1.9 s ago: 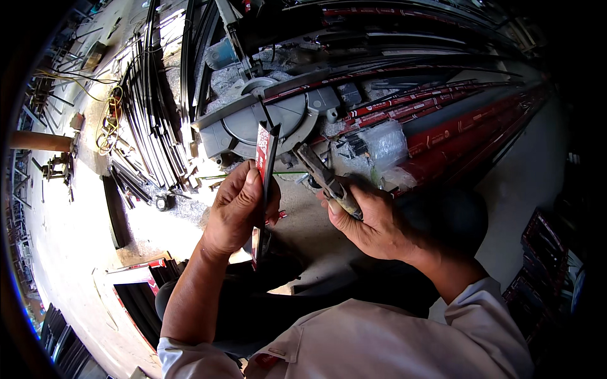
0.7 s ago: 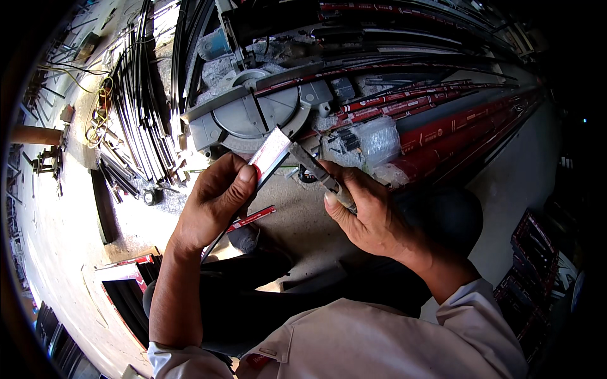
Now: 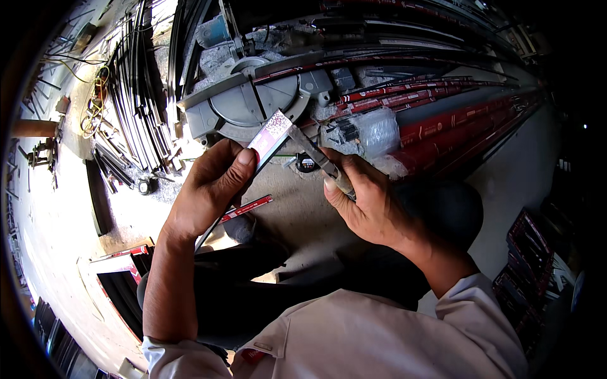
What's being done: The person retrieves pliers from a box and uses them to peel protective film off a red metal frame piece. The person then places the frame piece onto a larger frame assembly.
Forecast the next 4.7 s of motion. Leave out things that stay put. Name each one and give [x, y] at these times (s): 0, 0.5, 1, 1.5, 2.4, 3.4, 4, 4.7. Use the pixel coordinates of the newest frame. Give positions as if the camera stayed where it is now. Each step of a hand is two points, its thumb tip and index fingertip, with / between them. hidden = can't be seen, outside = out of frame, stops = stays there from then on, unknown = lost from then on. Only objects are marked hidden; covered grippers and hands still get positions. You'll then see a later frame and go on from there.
short black metal frame piece with red film: [249, 171] [205, 137] [141, 129] [173, 152] [211, 143] [210, 148] [182, 138] [150, 153]
grey-handled pliers: [322, 161] [317, 174] [337, 204] [319, 199] [333, 187] [328, 198] stops
glossy red paper scrap with brown back: hidden [194, 208] [194, 208] [194, 208] [194, 208] [194, 208] [194, 208] [229, 205]
left hand: [252, 150]/[250, 172] [203, 125]/[207, 148] [135, 147]/[143, 155] [172, 153]/[157, 170] [206, 146]/[183, 158] [208, 148]/[184, 159] [177, 149]/[159, 161] [158, 155]/[142, 169]
right hand: [326, 184]/[326, 150] [330, 193]/[327, 165] [344, 214]/[344, 200] [324, 207]/[328, 201] [334, 198]/[338, 189] [358, 150]/[364, 140] [253, 196]/[252, 192] [216, 227]/[209, 217]

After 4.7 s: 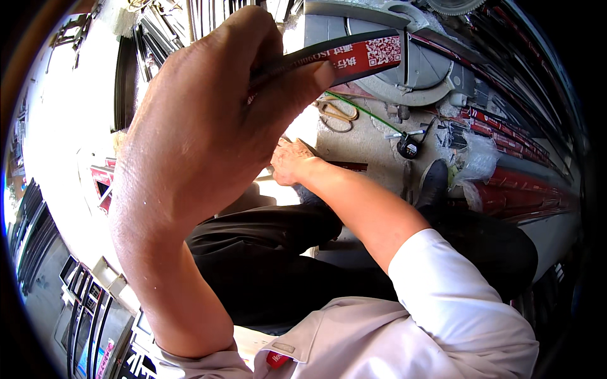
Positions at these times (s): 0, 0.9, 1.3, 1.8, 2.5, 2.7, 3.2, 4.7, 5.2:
short black metal frame piece with red film: [318, 63] [449, 65] [419, 188] [414, 208] [367, 170] [380, 149] [424, 149] [452, 209] [452, 210]
grey-handled pliers: [406, 185] [406, 185] [406, 185] [406, 185] [406, 185] [402, 181] [398, 180] [542, 208] [544, 216]
glossy red paper scrap with brown back: [303, 148] [544, 123] [574, 137] [513, 107] [444, 28] [440, 34] [478, 59] [513, 97] [530, 123]
left hand: [335, 78]/[277, 83] [475, 87]/[386, 83] [507, 140]/[457, 127] [505, 139]/[454, 145] [443, 59]/[417, 89] [436, 53]/[411, 92] [473, 72]/[449, 105] [518, 139]/[472, 155] [516, 151]/[472, 156]
right hand: [277, 167]/[269, 149] [533, 185]/[532, 160] [557, 221]/[554, 197] [498, 169]/[486, 164] [423, 152]/[428, 153] [391, 191]/[408, 183] [388, 188]/[396, 188] [513, 223]/[517, 201] [516, 222]/[523, 201]

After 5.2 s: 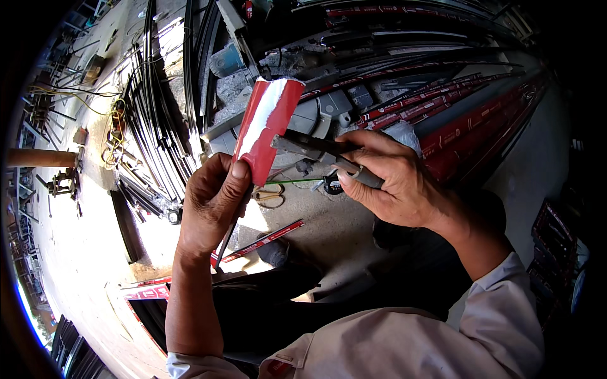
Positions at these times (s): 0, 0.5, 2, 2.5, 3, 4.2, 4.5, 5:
short black metal frame piece with red film: [232, 218] [224, 237] [224, 240] [218, 272] hidden [238, 201] [248, 203] [252, 209]
grey-handled pliers: [327, 156] [321, 155] [318, 168] [319, 164] [320, 161] [324, 144] [325, 145] [326, 151]
glossy red paper scrap with brown back: [267, 127] [266, 127] [265, 141] [262, 140] [260, 136] [261, 128] [270, 124] [270, 126]
left hand: [243, 163]/[244, 184] [239, 162]/[244, 179] [257, 206]/[253, 193] [261, 198]/[256, 178] [260, 192]/[247, 190] [224, 161]/[250, 186] [234, 156]/[259, 188] [246, 162]/[265, 186]
right hand: [343, 180]/[341, 160] [340, 179]/[346, 165] [338, 184]/[340, 171] [342, 178]/[347, 170] [342, 175]/[348, 167] [336, 169]/[325, 146] [342, 175]/[331, 151] [344, 178]/[334, 154]

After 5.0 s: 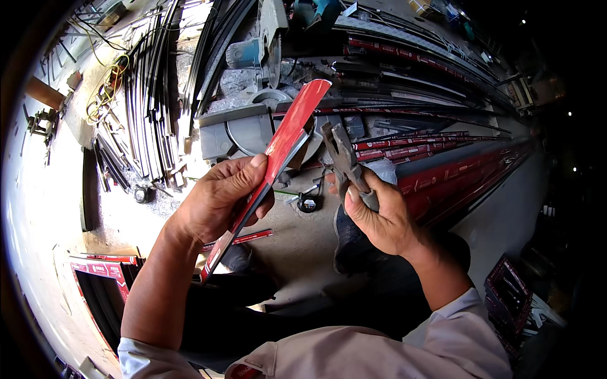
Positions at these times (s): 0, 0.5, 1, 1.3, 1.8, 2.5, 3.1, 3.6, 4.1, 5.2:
short black metal frame piece with red film: [252, 204] [256, 210] [255, 209] [255, 207] [253, 211] [253, 203] [253, 194] [257, 202] [256, 213] [241, 231]
grey-handled pliers: [347, 167] [356, 165] [352, 164] [352, 164] [349, 171] [345, 175] [342, 176] [335, 178] [336, 178] [332, 176]
glossy red paper scrap with brown back: [295, 128] [306, 137] [303, 136] [303, 136] [305, 143] [292, 137] [279, 119] [275, 122] [289, 136] [293, 143]
left hand: [261, 155]/[271, 184] [267, 162]/[276, 195] [264, 161]/[271, 186] [262, 162]/[269, 186] [261, 167]/[269, 192] [252, 160]/[268, 187] [244, 154]/[263, 179] [246, 161]/[265, 180] [254, 163]/[267, 188] [263, 166]/[264, 192]
right hand: [347, 196]/[339, 172] [353, 193]/[342, 177] [351, 195]/[341, 181] [350, 195]/[340, 182] [347, 199]/[337, 183] [343, 204]/[335, 185] [342, 206]/[333, 184] [340, 206]/[332, 183] [339, 205]/[334, 170] [342, 199]/[339, 161]

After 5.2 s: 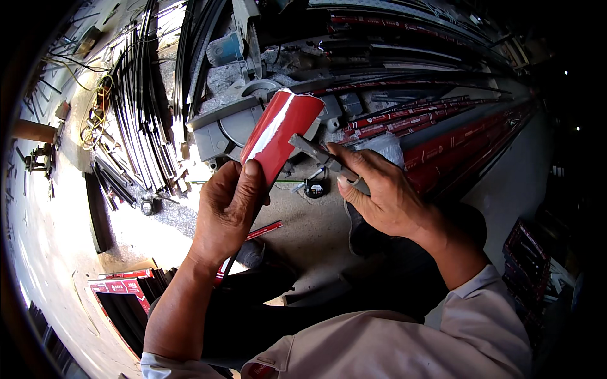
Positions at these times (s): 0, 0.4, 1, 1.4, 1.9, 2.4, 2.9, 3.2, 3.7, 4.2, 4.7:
short black metal frame piece with red film: [242, 232] [236, 243] [219, 269] [217, 272] [219, 265] [222, 258] [224, 251] [218, 252] [269, 208] [282, 200] [277, 199]
grey-handled pliers: [328, 161] [329, 159] [333, 164] [334, 162] [333, 155] [328, 154] [322, 157] [337, 143] [368, 120] [414, 109] [408, 109]
glossy red paper scrap with brown back: [282, 133] [283, 133] [282, 132] [281, 132] [271, 126] [261, 126] [266, 130] [272, 128] [313, 168] [353, 123] [344, 131]
left hand: [252, 163]/[261, 189] [251, 162]/[260, 191] [267, 188]/[266, 177] [270, 195]/[266, 174] [256, 190]/[258, 170] [252, 185]/[249, 176] [261, 172]/[261, 174] [259, 162]/[256, 181] [294, 192]/[275, 208] [285, 183]/[285, 204] [275, 177]/[286, 206]
right hand: [342, 184]/[333, 144] [341, 183]/[337, 147] [340, 184]/[343, 168] [340, 177]/[346, 167] [341, 172]/[347, 163] [335, 171]/[342, 164] [329, 175]/[333, 164] [338, 164]/[333, 155] [350, 145]/[348, 136] [398, 115]/[395, 106] [388, 121]/[387, 110]

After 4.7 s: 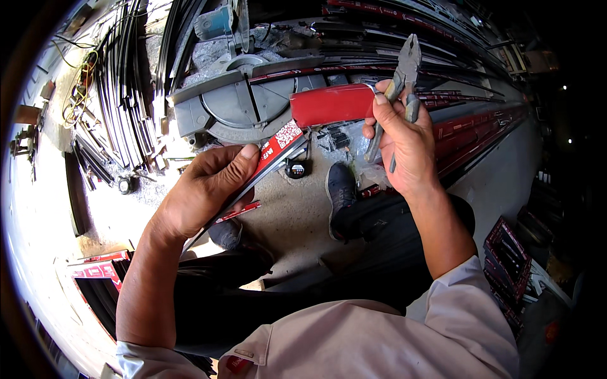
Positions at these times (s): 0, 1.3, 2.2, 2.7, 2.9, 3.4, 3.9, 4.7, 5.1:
short black metal frame piece with red film: [254, 172] [220, 165] [215, 160] [219, 157] [220, 154] [234, 151] [237, 154] [228, 148] [235, 147]
grey-handled pliers: [402, 87] [361, 102] [298, 163] [300, 155] [299, 157] [308, 157] [310, 147] [311, 223] [311, 223]
glossy red paper scrap with brown back: [332, 104] [309, 148] [309, 204] [305, 193] stops
left hand: [254, 148]/[264, 181] [196, 114]/[230, 174] [210, 114]/[232, 160] [246, 132]/[239, 154] [250, 135]/[238, 154] [253, 153]/[227, 151] [260, 157]/[229, 160] [257, 146]/[237, 150] [266, 140]/[252, 149]
right hand: [380, 97]/[379, 86] [340, 132]/[342, 121] [315, 186]/[314, 175] [313, 174]/[318, 166] [314, 176]/[316, 165] [321, 174]/[324, 163] [320, 165]/[328, 148] [311, 207]/[316, 195] [318, 192]/[320, 186]

